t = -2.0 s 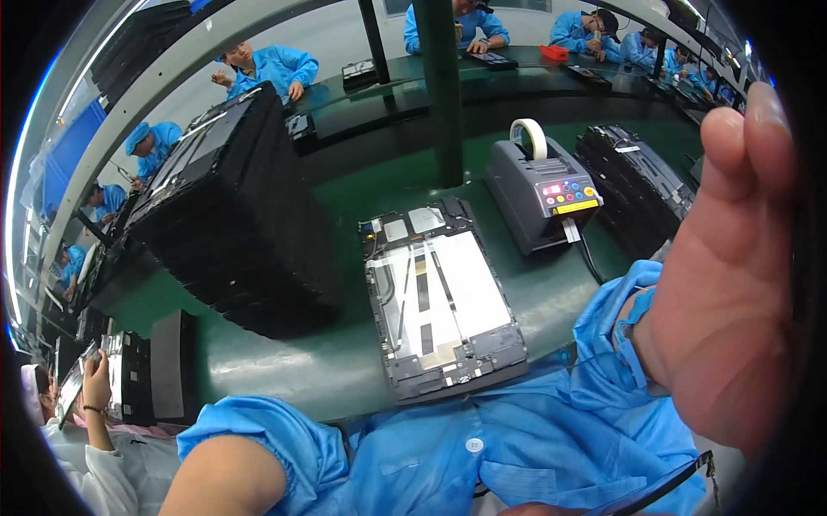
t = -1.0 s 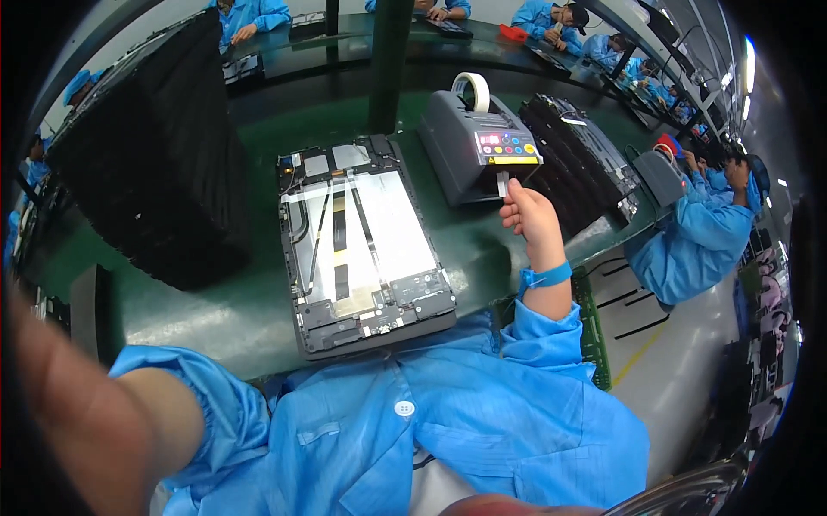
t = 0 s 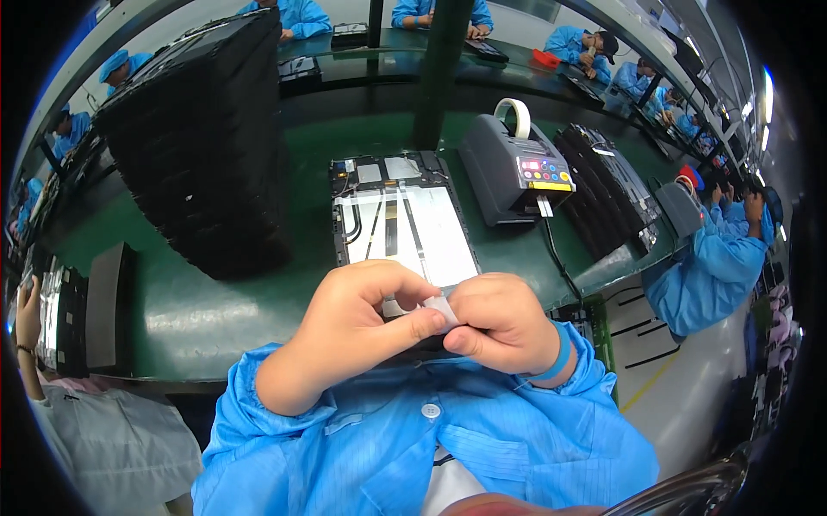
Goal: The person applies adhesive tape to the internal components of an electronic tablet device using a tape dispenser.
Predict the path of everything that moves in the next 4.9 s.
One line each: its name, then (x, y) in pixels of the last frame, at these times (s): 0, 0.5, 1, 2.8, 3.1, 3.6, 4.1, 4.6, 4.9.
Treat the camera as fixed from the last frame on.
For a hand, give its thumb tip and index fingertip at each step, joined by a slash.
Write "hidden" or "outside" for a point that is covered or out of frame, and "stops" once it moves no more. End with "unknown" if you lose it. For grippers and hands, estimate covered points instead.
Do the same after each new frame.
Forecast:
short white tape strip: (434, 308) (429, 261) (328, 159) (343, 186) (348, 178) stops
short white tape strip: (446, 311) (461, 240) (353, 153) (361, 137) (363, 144) (361, 160) (370, 127) (371, 167) (362, 192)
left hand: (434, 315)/(427, 297) (419, 276)/(420, 261) (340, 221)/(339, 201) (349, 222)/(351, 198) (353, 222)/(353, 198) (360, 224)/(357, 198) (356, 218)/(354, 198) (356, 225)/(355, 198) (355, 231)/(352, 198)
right hand: (444, 337)/(452, 326) (443, 275)/(445, 258) (369, 198)/(349, 166) (356, 163)/(367, 170) (360, 171)/(364, 170) (362, 178)/(372, 180) (376, 171)/(381, 156) (395, 189)/(358, 181) (383, 209)/(354, 186)

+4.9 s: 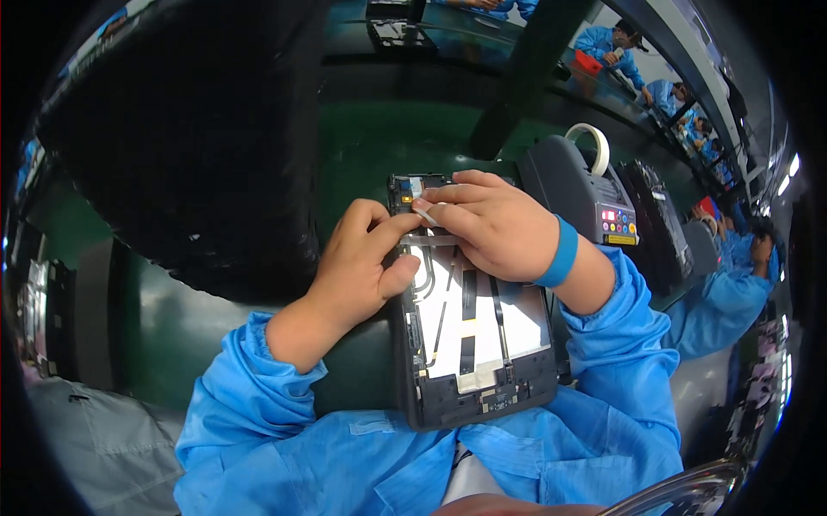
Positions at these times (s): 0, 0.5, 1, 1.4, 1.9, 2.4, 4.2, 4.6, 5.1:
opened tablet on black foam pad: (473, 304) (473, 304) (473, 304) (473, 304) (473, 304) (473, 304) (466, 293) (575, 272) hidden
short white tape strip: (425, 213) (469, 180) (524, 334) (562, 299) (569, 220) (499, 175) (506, 208) (506, 208) hidden
left hand: (418, 267)/(414, 220) (422, 253)/(408, 215) (523, 350)/(521, 349) (539, 264)/(539, 229) (473, 234)/(486, 205) (474, 234)/(482, 203) (432, 360)/(373, 265) (523, 498)/(392, 242) unknown
right hand: (452, 240)/(423, 209) (479, 242)/(470, 206) (533, 354)/(531, 330) (573, 315)/(572, 315) (573, 264)/(575, 235) (522, 222)/(520, 193) (519, 339)/(533, 278) (653, 401)/(623, 254) unknown

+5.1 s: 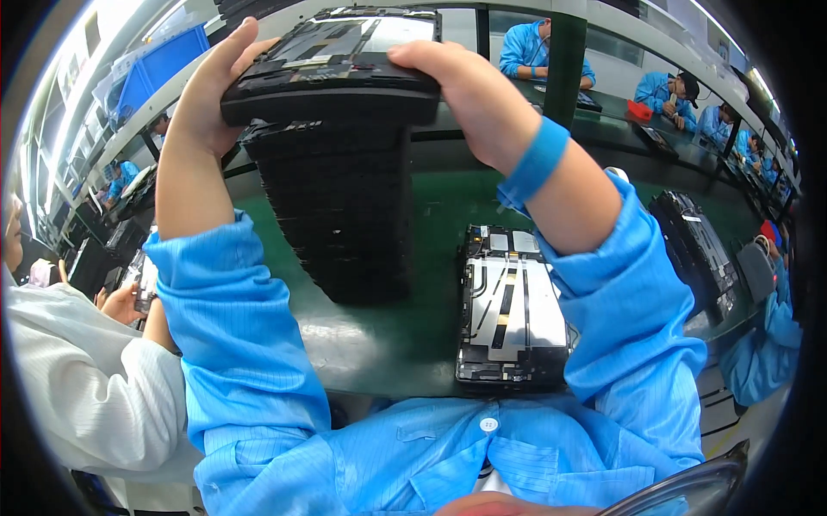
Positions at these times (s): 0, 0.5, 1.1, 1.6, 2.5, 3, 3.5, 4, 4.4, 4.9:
opened tablet on black foam pad: (339, 58) (351, 80) (360, 76) (360, 76) (360, 76) (360, 76) hidden hidden hidden hidden
short white tape strip: hidden hidden (675, 270) (675, 270) (634, 269) (539, 327) (512, 302) (462, 234) (456, 225) (457, 227)
short white tape strip: hidden hidden (694, 267) (694, 267) (634, 272) (538, 337) (540, 290) (478, 221) (471, 210) (472, 212)
left hand: (248, 24)/(291, 43) (215, 77)/(244, 78) (484, 334)/(470, 311) (515, 333)/(493, 309) (480, 317)/(470, 293) (529, 342)/(525, 327) (500, 319)/(502, 303) (469, 278)/(468, 257) (470, 280)/(471, 261) (469, 280)/(474, 261)
right hand: (391, 54)/(391, 70) (426, 72)/(428, 80) unknown

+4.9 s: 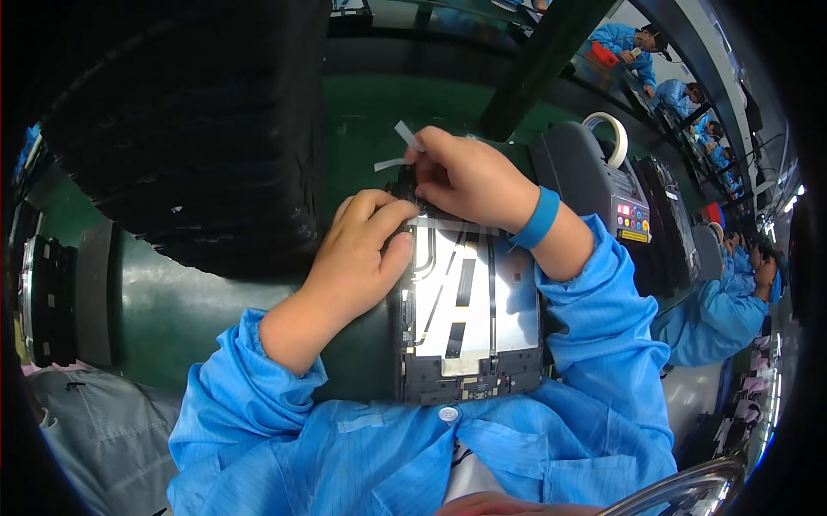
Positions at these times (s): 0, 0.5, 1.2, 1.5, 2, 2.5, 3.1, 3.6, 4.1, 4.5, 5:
short white tape strip: (389, 164) (414, 154) (423, 209) (435, 189) (434, 180) stops
short white tape strip: (408, 135) (436, 132) (429, 160) (440, 150) (434, 159) (452, 138) (438, 157) (461, 320) (521, 343) (580, 315) (525, 257)
left hand: (404, 242)/(410, 213) (398, 241)/(416, 203) (403, 237)/(413, 203) (403, 234)/(416, 201) (401, 235)/(420, 204) (402, 235)/(418, 202) (404, 236)/(415, 203) (466, 360)/(475, 327) (518, 352)/(526, 340) (539, 295)/(548, 268) (500, 238)/(508, 208)
right hand: (424, 186)/(412, 161) (436, 187)/(438, 164) (427, 196)/(429, 182) (436, 176)/(441, 183) (436, 177)/(442, 177) (447, 193)/(442, 158) (439, 202)/(437, 178) (470, 364)/(471, 350) (523, 357)/(523, 348) (565, 310)/(563, 306) (495, 334)/(516, 264)

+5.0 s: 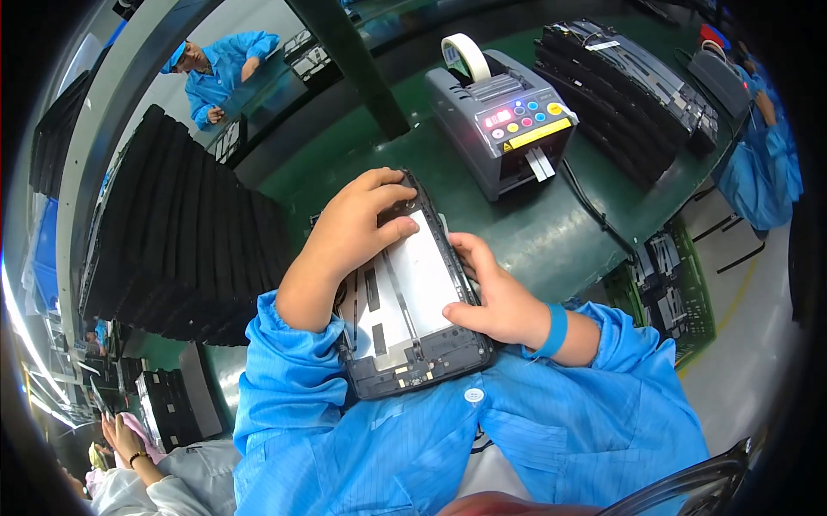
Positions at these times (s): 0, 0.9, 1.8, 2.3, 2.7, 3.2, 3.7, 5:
opened tablet on black foam pad: (403, 286) (403, 307) (399, 309) (399, 309) (399, 309) (320, 314) (70, 235) hidden
tall stack of tablets and black foam pads: (181, 239) (181, 239) (181, 239) (181, 239) (181, 239) (181, 239) (181, 239) (185, 288)
short white tape strip: (446, 228) (379, 208) (410, 223) (409, 211) (413, 214) (413, 214) hidden hidden
left hand: (409, 227)/(409, 196) (399, 255)/(407, 226) (396, 244)/(400, 218) (408, 221)/(401, 213) (383, 292)/(334, 222) (383, 475)/(257, 329) (20, 281)/(49, 215) (204, 371)/(220, 337)
right hand: (442, 314)/(448, 237) (430, 232)/(400, 208) (415, 210)/(425, 208) (417, 213)/(434, 198) (454, 239)/(457, 217) (451, 392)/(467, 241) (53, 209)/(61, 216) (249, 299)/(265, 306)

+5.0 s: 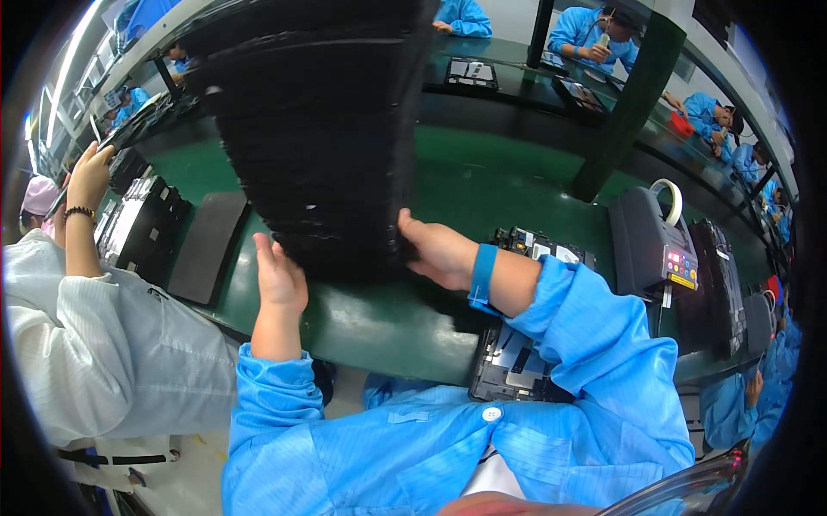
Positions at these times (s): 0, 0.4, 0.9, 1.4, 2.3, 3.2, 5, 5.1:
tall stack of tablets and black foam pads: (323, 142) (247, 150) (270, 148) stops
short white tape strip: hidden hidden hidden (654, 294) (656, 300) (563, 327) (530, 275) (531, 268)
short white tape strip: hidden hidden hidden (658, 296) (663, 300) (582, 317) (535, 211) (545, 218)
left hand: (255, 232)/(297, 215) (198, 259)/(227, 236) (243, 315)/(229, 283) (468, 287)/(468, 267) (514, 325)/(525, 292) (557, 335)/(557, 328) (516, 289)/(525, 267) (517, 289)/(525, 268)
right hand: (393, 211)/(379, 227) (311, 247)/(342, 246) (468, 328)/(439, 256) (695, 328)/(696, 321) (651, 310)/(643, 315) (573, 336)/(573, 328) (533, 259)/(539, 241) (539, 256)/(543, 241)

